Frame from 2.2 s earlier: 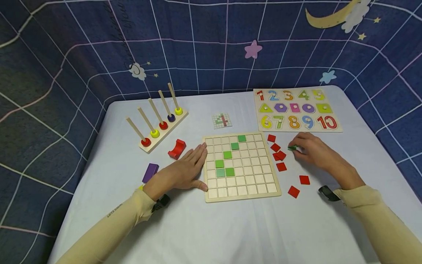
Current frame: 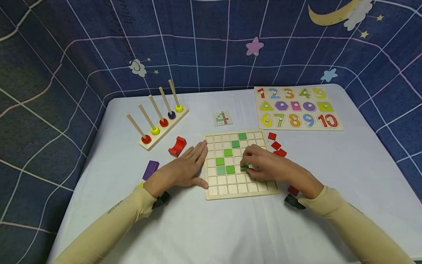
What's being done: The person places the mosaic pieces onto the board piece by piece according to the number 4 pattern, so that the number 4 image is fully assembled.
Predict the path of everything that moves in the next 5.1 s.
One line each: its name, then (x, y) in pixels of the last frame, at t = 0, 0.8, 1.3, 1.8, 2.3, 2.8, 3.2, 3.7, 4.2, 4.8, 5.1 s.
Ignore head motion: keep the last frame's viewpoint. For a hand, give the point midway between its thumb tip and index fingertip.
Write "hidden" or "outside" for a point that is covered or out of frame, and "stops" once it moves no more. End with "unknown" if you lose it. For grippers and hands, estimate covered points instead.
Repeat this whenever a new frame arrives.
red square mosaic tile: (282, 153) (282, 153) (282, 153) (282, 153) (282, 153) (282, 153) (282, 154) (280, 153) (261, 149) (244, 144) (243, 143)
right hand: (242, 169) (237, 172) (236, 173) (242, 169) (260, 163) (275, 158) (276, 158) (274, 156) (257, 150) (240, 147) (239, 146)

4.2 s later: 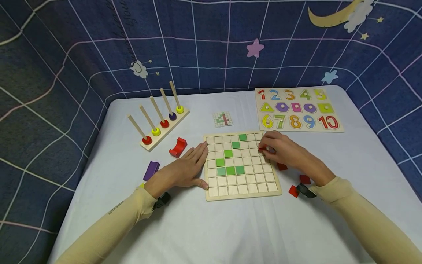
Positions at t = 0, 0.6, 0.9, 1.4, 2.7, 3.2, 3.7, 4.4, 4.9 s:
red square mosaic tile: (262, 150) (244, 145) stops
red square mosaic tile: (273, 137) (273, 137) (273, 137) (273, 137) (273, 137) (273, 138) (271, 139) (253, 148) (245, 152)
right hand: (257, 151) (240, 148) (239, 147) (240, 148) (266, 145) (268, 142) (265, 142) (248, 151) (241, 156)

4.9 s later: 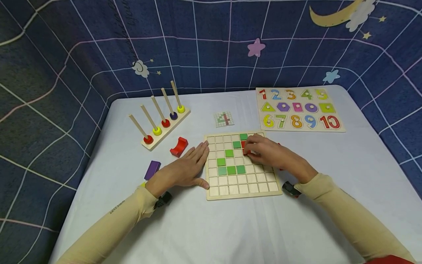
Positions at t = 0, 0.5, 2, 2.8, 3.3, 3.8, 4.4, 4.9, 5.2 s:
red square mosaic tile: (277, 147) (277, 147) (277, 147) (277, 148) (274, 150) (262, 155) (247, 160) stops
right hand: (242, 155) (242, 156) (272, 153) (275, 153) (270, 153) (257, 157) (244, 164) stops

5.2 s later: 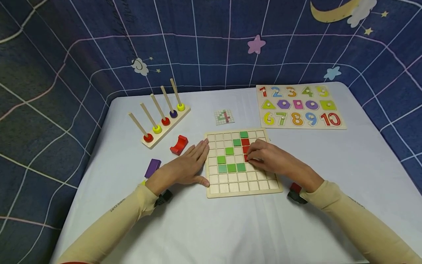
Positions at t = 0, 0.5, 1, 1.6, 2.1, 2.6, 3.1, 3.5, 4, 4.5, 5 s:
red square mosaic tile: hidden hidden hidden (280, 156) (279, 157) (276, 156) (263, 161) (251, 166) stops
right hand: (245, 161) (249, 161) (263, 162) (271, 161) (273, 160) (271, 159) (259, 163) (247, 168) (247, 169) (247, 170) (253, 169)

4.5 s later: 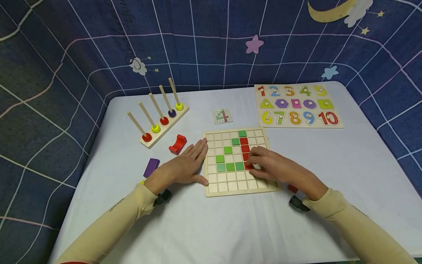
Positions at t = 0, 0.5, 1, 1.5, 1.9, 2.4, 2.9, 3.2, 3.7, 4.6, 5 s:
red square mosaic tile: (283, 166) (283, 166) (283, 166) (285, 167) (284, 167) (276, 169) (262, 172) (253, 174) stops
right hand: (245, 169) (252, 168) (269, 168) (281, 169) (280, 170) (271, 171) (257, 174) (250, 175) stops

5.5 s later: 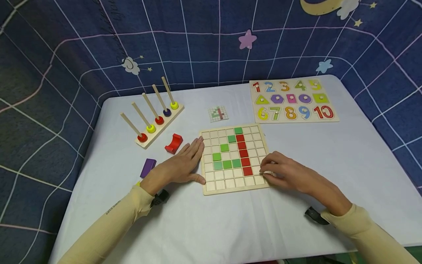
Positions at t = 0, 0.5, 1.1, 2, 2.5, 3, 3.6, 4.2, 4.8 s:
red square mosaic tile: (291, 183) (291, 183) (291, 182) (268, 179) (251, 182) stops
right hand: (259, 175) (279, 182) (285, 186) (263, 182) (246, 184) (245, 184) (245, 185) (249, 184) (282, 175)

